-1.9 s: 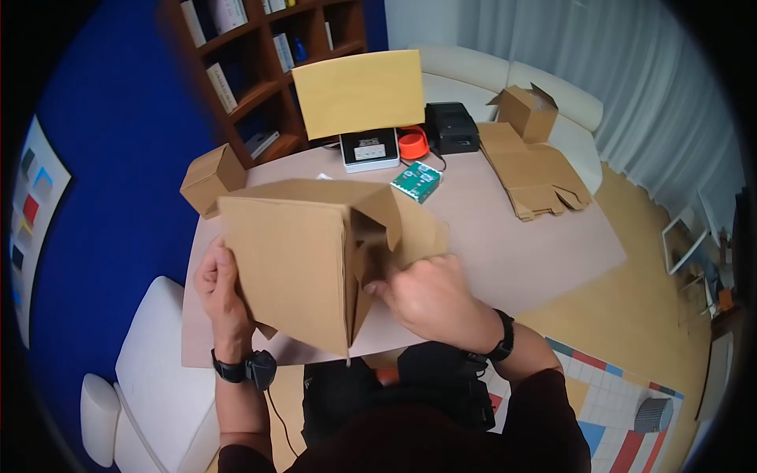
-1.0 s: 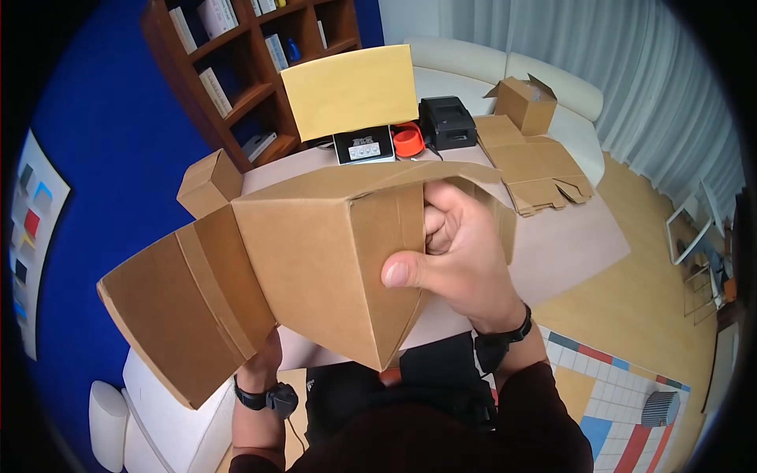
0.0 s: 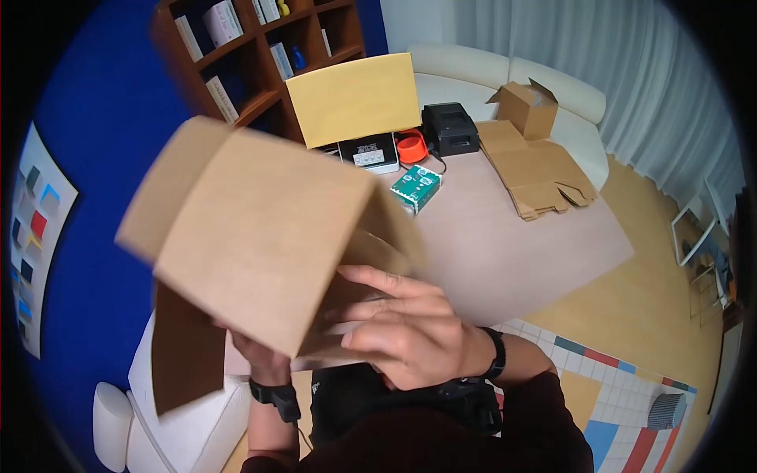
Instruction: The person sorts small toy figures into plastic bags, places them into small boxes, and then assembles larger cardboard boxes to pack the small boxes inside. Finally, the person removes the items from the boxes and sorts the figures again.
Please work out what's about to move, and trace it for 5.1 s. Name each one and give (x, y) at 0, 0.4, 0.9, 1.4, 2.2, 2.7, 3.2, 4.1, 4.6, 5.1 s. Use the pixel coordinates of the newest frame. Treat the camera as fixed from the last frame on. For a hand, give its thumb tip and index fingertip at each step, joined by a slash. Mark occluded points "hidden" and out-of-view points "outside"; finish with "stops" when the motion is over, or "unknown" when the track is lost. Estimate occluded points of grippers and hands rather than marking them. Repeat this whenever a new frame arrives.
brown cardboard box: (278, 248) (329, 220) (369, 225) (330, 231) (317, 217) (466, 171) (540, 162) (531, 166) stops
brown cardboard box: (217, 188) (217, 188) (217, 188) (217, 188) (217, 188) (217, 188) (217, 188) (217, 188) (219, 192) (221, 224)
left hand: (223, 316)/(250, 273) (228, 287)/(247, 245) (268, 263)/(314, 240) (318, 285)/(325, 265) (229, 274)/(254, 246) (354, 183)/(379, 162) (388, 253)/(400, 244) (239, 254)/(232, 240) (214, 179)/(202, 177) (221, 220)/(217, 215)
right hand: (355, 345)/(355, 339) (400, 320)/(394, 272) (451, 300)/(359, 251) (398, 317)/(367, 252) (429, 210)/(441, 183) (518, 221)/(520, 198) (563, 179)/(564, 173) (467, 217)/(473, 214) (258, 318)/(255, 314) (285, 312)/(274, 301)

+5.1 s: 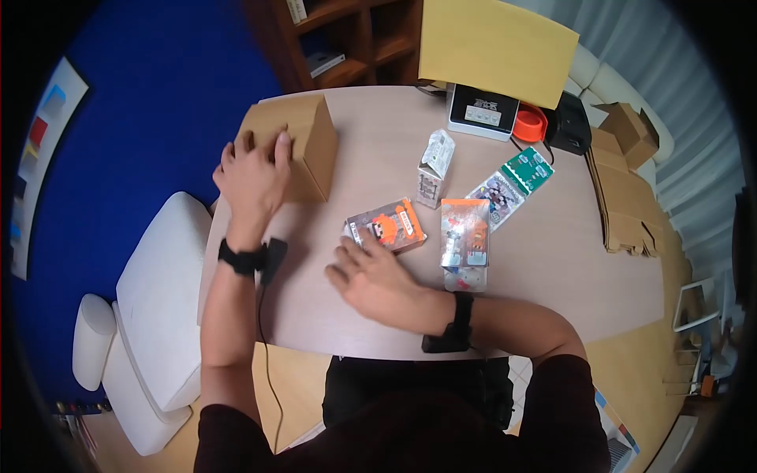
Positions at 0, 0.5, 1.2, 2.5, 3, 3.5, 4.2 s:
brown cardboard box: (290, 148) (285, 199) (286, 222) (355, 180) (354, 172) (450, 226) (521, 243)
left hand: (284, 138)/(276, 128) (241, 219)/(230, 200) (259, 228)/(224, 201) (271, 198)/(290, 188) (220, 227)/(236, 183) (326, 160)/(370, 155) (396, 156)/(423, 152)
right hand: (352, 283)/(339, 265) (341, 212)/(337, 174) (290, 221)/(330, 134) (395, 268)/(386, 257) (399, 307)/(402, 297) (519, 405)/(530, 392) (558, 337)/(583, 299)

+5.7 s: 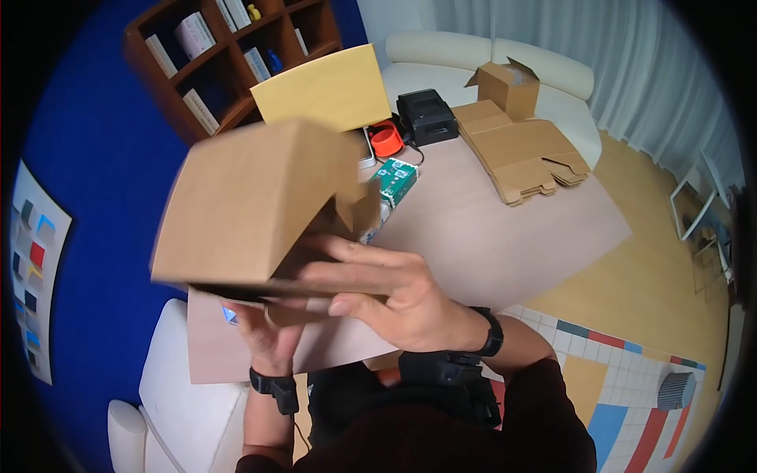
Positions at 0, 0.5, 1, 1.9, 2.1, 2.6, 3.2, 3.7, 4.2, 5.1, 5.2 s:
brown cardboard box: (260, 213) (323, 211) (323, 196) (316, 178) (409, 186) (538, 112) (521, 143) (503, 148) stops
small blue toy box: (231, 315) (231, 315) (231, 315) (231, 315) (231, 315) (231, 315) (231, 315) (207, 291) (183, 288) (243, 241) (242, 240)
left hand: (229, 299)/(258, 261) (294, 325)/(267, 244) (327, 329)/(306, 271) (224, 258)/(248, 225) (302, 231)/(331, 206) (444, 139)/(439, 132) (236, 282)/(236, 269) (256, 312)/(235, 272) (246, 304)/(232, 279) (289, 278)/(289, 233) (289, 279)/(286, 233)
right hand: (330, 310)/(310, 276) (387, 251)/(375, 235) (393, 264)/(379, 245) (423, 254)/(423, 213) (468, 243)/(463, 208) (556, 146)/(554, 143) (551, 158)/(551, 158) (464, 172)/(465, 158) (335, 223)/(332, 214) (315, 275)/(303, 229) (315, 273)/(302, 228)

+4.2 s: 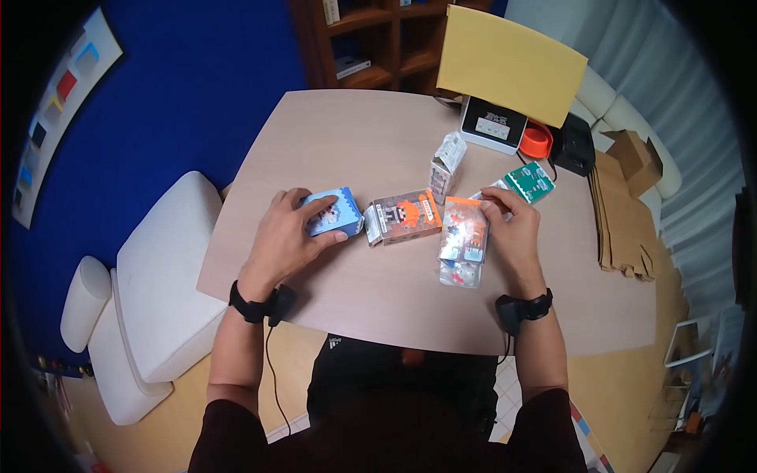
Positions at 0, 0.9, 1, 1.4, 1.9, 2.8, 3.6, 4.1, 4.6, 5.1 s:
small blue toy box: (332, 213) (486, 223) (490, 223) (448, 222) (395, 150) (437, 152) stops
small orange BRICKS box: (403, 216) (403, 216) (403, 216) (403, 216) (403, 216) (425, 216) (416, 180) (355, 133) (383, 129) (395, 125)
bag of pink, orange and white figures: hidden hidden hidden (431, 244) (415, 258) (413, 267) stops
left hand: (339, 238)/(332, 199) (438, 246)/(458, 193) (443, 249)/(457, 191) (408, 227)/(409, 179) (390, 159)/(365, 133) (422, 240)/(439, 190) (427, 206)/(432, 150) (372, 147)/(340, 119) (399, 152)/(361, 125) (402, 156)/(380, 109)
right hand: (487, 203)/(486, 190) (456, 251)/(471, 197) (457, 249)/(472, 195) (454, 254)/(450, 217) (431, 271)/(426, 241) (487, 217)/(489, 204) (486, 217)/(486, 208) (484, 219)/(484, 208) (484, 219)/(483, 208) (484, 218)/(488, 201)

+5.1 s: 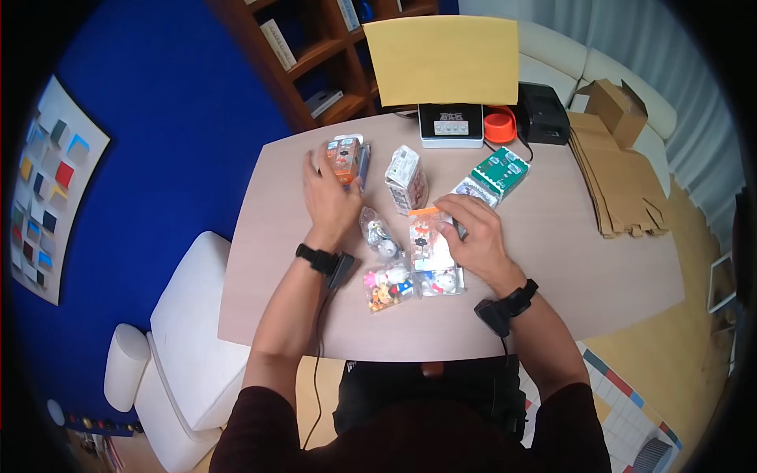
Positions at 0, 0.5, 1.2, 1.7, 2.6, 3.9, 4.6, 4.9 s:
small orange BRICKS box: (431, 239) (431, 239) (431, 239) (431, 239) (431, 239) (324, 112) (333, 131) (332, 133)
small grey-brown BRICKS box: (406, 179) (409, 178) (406, 180) (362, 110) (346, 142) (342, 149) stops
small white and purple toy box: (473, 193) (473, 193) (473, 193) (473, 193) (473, 193) (461, 212) stops
left hand: (361, 183)/(327, 147) (412, 215)/(409, 175) (408, 184)/(394, 154) (368, 110)/(344, 103) (357, 161)/(320, 129) (314, 117)/(294, 90) (351, 149)/(305, 126) (354, 158)/(314, 129)
right hand: (444, 223)/(442, 206) (454, 213)/(452, 197) (461, 208)/(461, 195) (460, 208)/(458, 195) (457, 209)/(458, 194) (458, 207)/(457, 194) (459, 210)/(457, 201) (460, 210)/(457, 201)

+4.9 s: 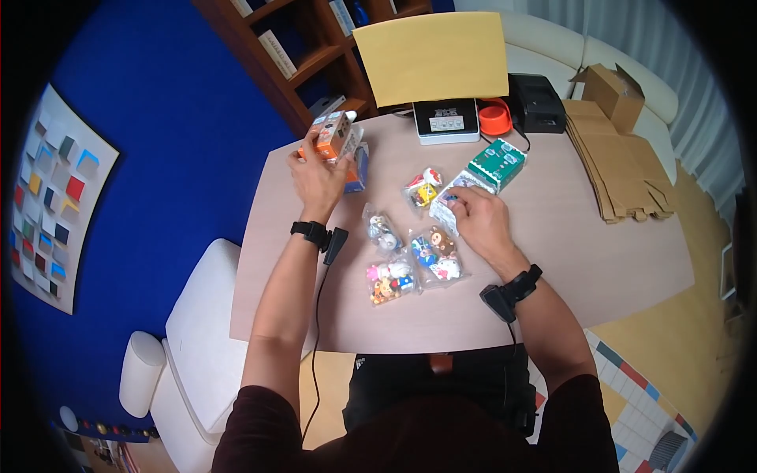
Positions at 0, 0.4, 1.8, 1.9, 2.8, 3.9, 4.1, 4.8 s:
small white and purple toy box: (458, 199) (456, 200) (451, 212) (454, 215) (471, 161) (454, 193) stops
left hand: (352, 158)/(312, 134) (355, 166)/(291, 142) (341, 194)/(335, 189) (342, 194)/(337, 190) (385, 174)/(375, 141) (437, 196)/(437, 169) (444, 211)/(444, 187) (430, 212)/(431, 197)
right hand: (455, 202)/(453, 193) (463, 195)/(461, 186) (472, 221)/(443, 189) (475, 221)/(448, 192) (462, 191)/(476, 137) (437, 212)/(468, 155) (432, 216)/(470, 165) (432, 216)/(475, 173)

